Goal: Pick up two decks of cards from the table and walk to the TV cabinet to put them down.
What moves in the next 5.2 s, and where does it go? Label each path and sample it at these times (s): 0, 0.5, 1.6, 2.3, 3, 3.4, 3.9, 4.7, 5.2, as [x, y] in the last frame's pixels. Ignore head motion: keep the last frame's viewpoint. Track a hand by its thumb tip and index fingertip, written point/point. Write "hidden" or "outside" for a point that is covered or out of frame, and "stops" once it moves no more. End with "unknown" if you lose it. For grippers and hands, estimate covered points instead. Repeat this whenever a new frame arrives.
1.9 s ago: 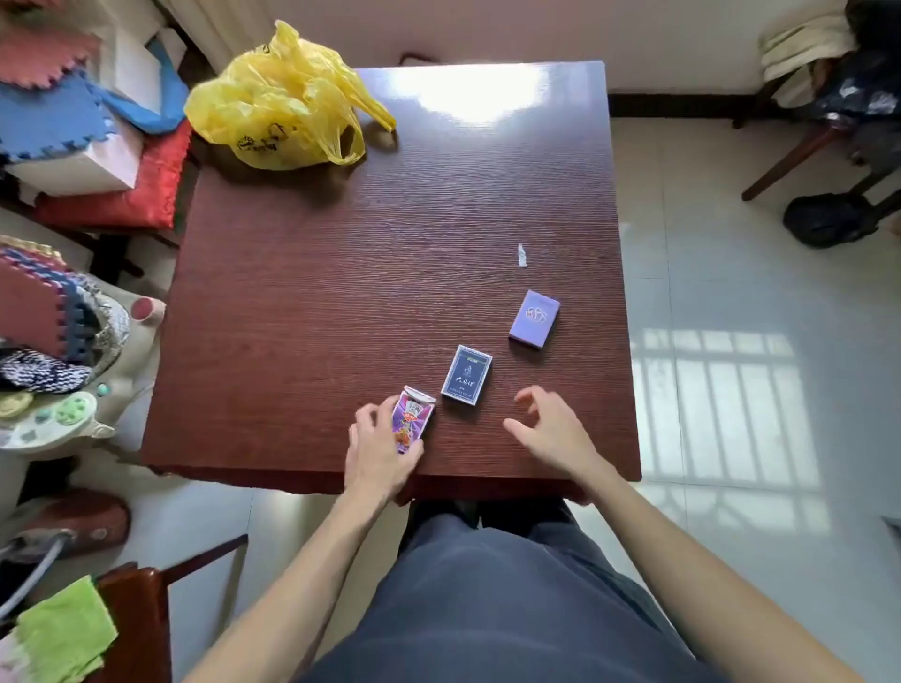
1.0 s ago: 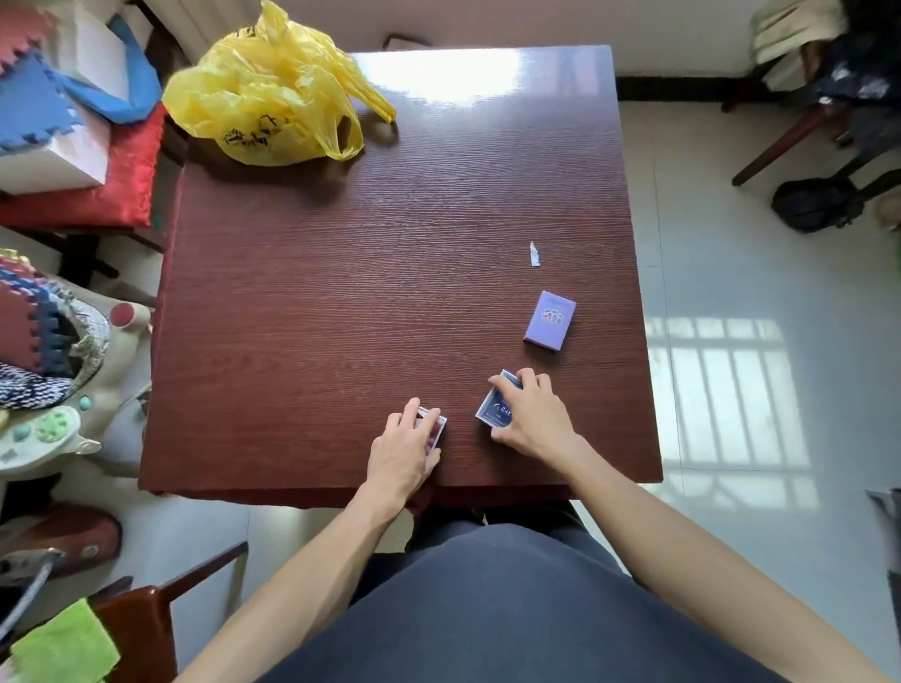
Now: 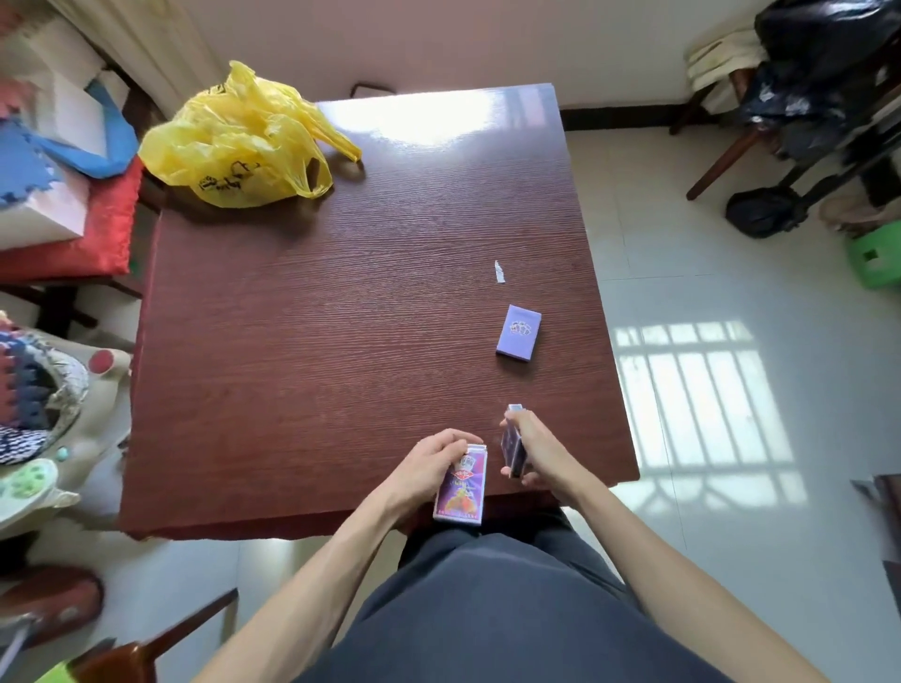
pink and purple illustrated card deck: [462, 484] [472, 481] [491, 515] [489, 516] [473, 477] [470, 469] [472, 468] [474, 456] [478, 455]
dark blue card deck: [514, 441] [499, 431] [517, 466] [514, 467] [526, 423] [539, 418] stops
left hand: [466, 447]/[481, 449] [469, 438]/[481, 441] [484, 469]/[495, 477] [477, 468]/[492, 476] [472, 462]/[475, 452] [472, 445]/[485, 429] [476, 446]/[488, 429] [486, 474]/[462, 419] [493, 476]/[468, 421]
right hand: [505, 413]/[497, 431] [472, 439]/[482, 428] [492, 475]/[500, 467] [487, 473]/[496, 466] [499, 419]/[495, 417] [488, 432]/[478, 431] [490, 429]/[481, 430] [483, 432]/[476, 433] [484, 434]/[479, 435]

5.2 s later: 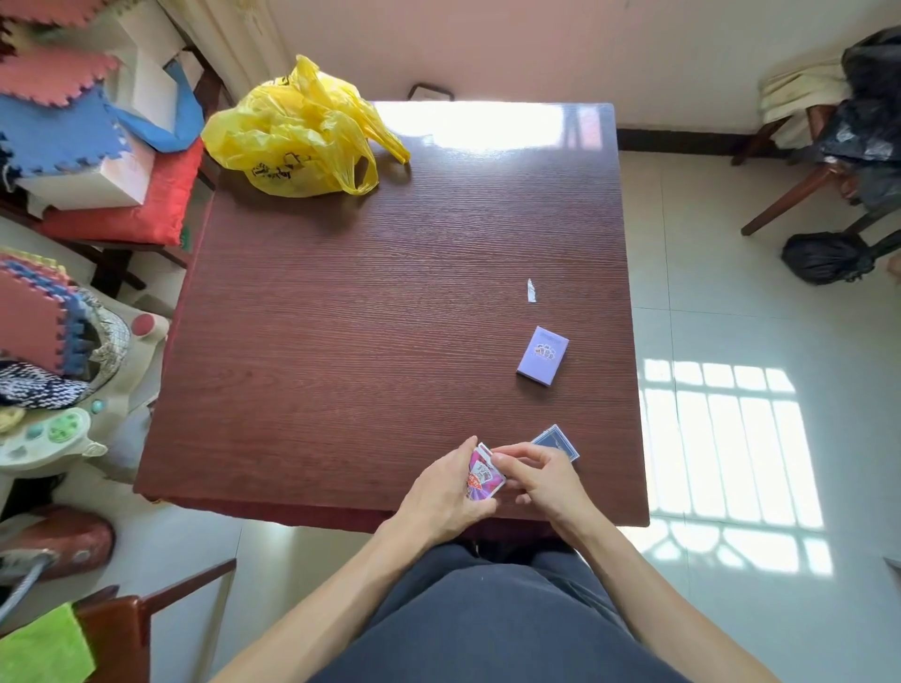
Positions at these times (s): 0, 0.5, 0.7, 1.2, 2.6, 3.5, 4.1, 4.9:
pink and purple illustrated card deck: [483, 477] [478, 478] [461, 478] [413, 503] outside outside outside outside
dark blue card deck: [552, 449] [552, 449] [545, 457] [535, 455] outside outside outside outside
left hand: [495, 502]/[478, 440] [502, 489]/[487, 445] [486, 470]/[473, 450] [435, 492]/[419, 474] outside outside outside outside
right hand: [492, 458]/[487, 458] [487, 466]/[472, 460] [551, 450]/[572, 447] [514, 453]/[552, 441] outside outside outside outside

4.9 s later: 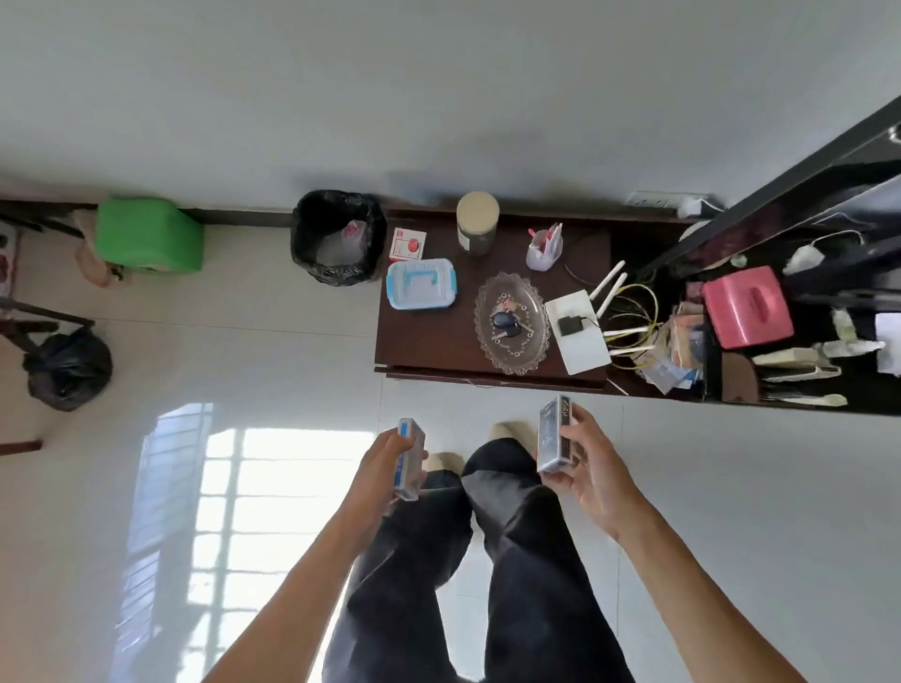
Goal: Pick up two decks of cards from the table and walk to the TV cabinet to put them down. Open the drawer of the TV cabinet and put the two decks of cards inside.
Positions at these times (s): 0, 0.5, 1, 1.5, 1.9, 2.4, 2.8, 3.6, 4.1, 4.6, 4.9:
pink and purple illustrated card deck: [408, 459] [422, 367] [418, 343] stops
dark blue card deck: [555, 435] [473, 361] [448, 339] stops
dark wooden drawer with metal handle: [500, 382] [500, 382] [500, 382] [500, 382] [500, 382] [485, 380] [485, 389] [482, 427] [482, 437] [480, 450] [481, 455]
left hand: [409, 444]/[416, 443] [436, 366]/[416, 356] [429, 346]/[406, 332] [413, 341]/[389, 325] [391, 355]/[386, 355] stops
right hand: [556, 429]/[553, 408] [464, 368]/[469, 342] [437, 353]/[448, 326] [451, 364]/[456, 343] [521, 403]/[525, 390] [479, 404]/[481, 386] [476, 414]/[479, 396] [521, 437]/[530, 423] [521, 447]/[530, 436] [527, 457]/[529, 443] [526, 467]/[527, 446]

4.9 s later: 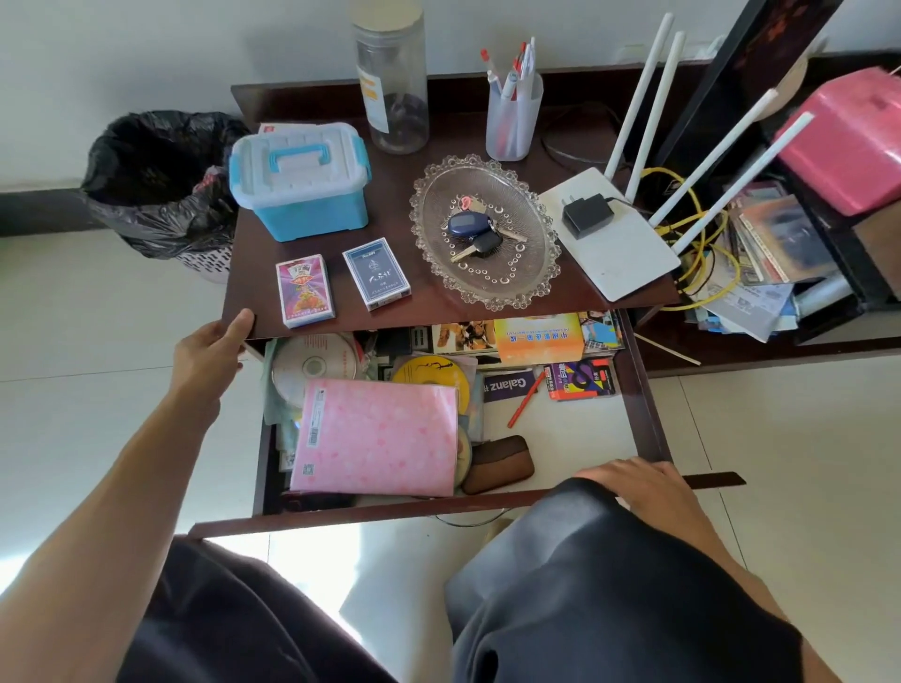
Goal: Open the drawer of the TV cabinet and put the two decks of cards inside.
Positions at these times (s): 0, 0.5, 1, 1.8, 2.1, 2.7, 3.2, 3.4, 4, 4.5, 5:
pink and purple illustrated card deck: [304, 290] [309, 278] [314, 284] [520, 442] [510, 427] [529, 425] [594, 456] [610, 458] [618, 457] stops
dark blue card deck: [376, 273] [377, 273] [368, 277] [591, 427] [585, 417] [590, 417] [604, 414] [604, 414] [608, 414] [619, 415] [623, 412]
left hand: [249, 312]/[250, 330] [341, 291]/[300, 249] [340, 303]/[308, 255] [537, 472]/[531, 408] [537, 458]/[516, 390] [538, 457]/[519, 380] [589, 475]/[593, 444] [600, 474]/[601, 443] [586, 451]/[563, 417] [571, 443]/[567, 421] [587, 438]/[610, 408]
right hand: [576, 510]/[565, 466] [386, 301]/[361, 248] [375, 306]/[336, 241] [563, 440]/[600, 404] [563, 430]/[604, 395] [573, 396]/[599, 400] [640, 405]/[643, 419] [643, 399]/[646, 416] [657, 393]/[655, 416] [651, 396]/[651, 420] [650, 397]/[651, 420]

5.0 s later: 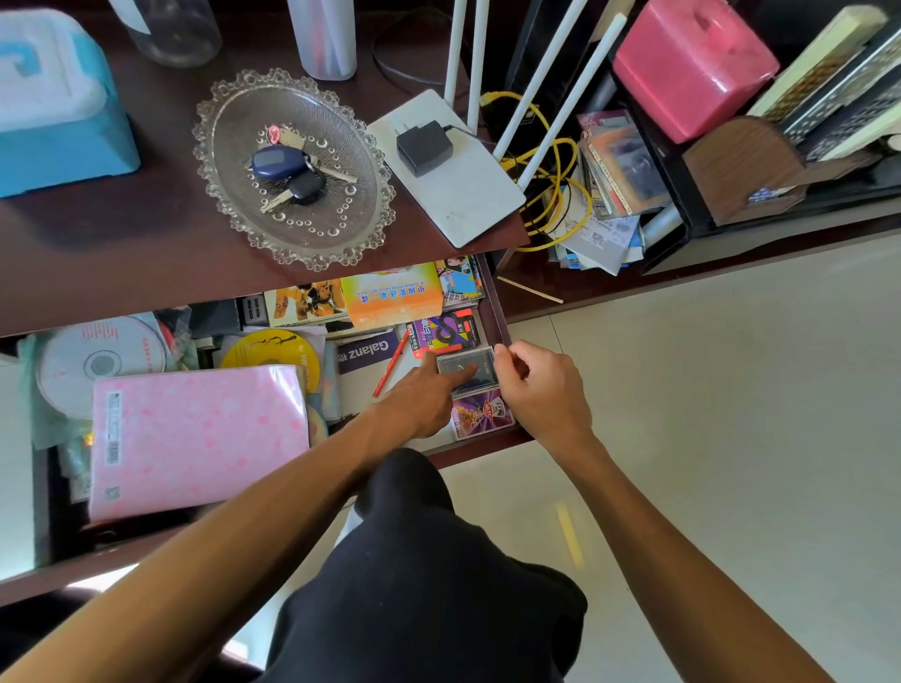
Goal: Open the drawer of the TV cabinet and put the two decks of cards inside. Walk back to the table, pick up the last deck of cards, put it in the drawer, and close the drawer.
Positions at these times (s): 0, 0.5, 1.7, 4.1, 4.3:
left hand: [452, 395]/[474, 361] [437, 395]/[447, 394] unknown

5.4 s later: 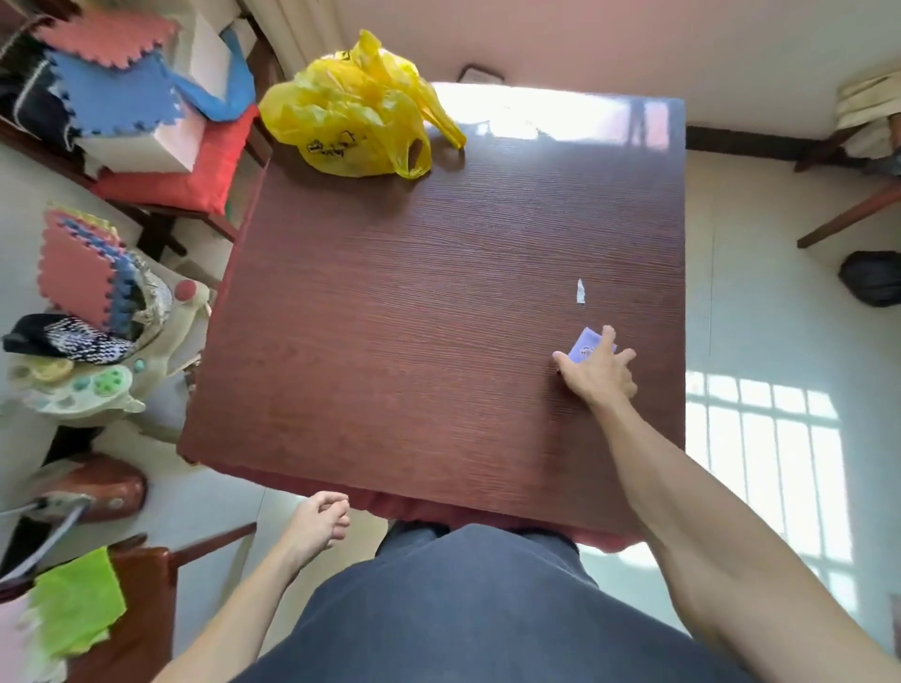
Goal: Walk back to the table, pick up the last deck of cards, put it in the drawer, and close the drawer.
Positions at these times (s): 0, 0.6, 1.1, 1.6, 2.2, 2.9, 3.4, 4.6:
lavender card deck: [586, 348] [584, 397] outside outside outside outside outside outside
left hand: [342, 508]/[347, 508] [346, 531]/[352, 530] [391, 539]/[390, 544] outside outside outside outside outside
right hand: [557, 357]/[609, 334] [568, 406]/[597, 375] outside outside outside outside outside outside

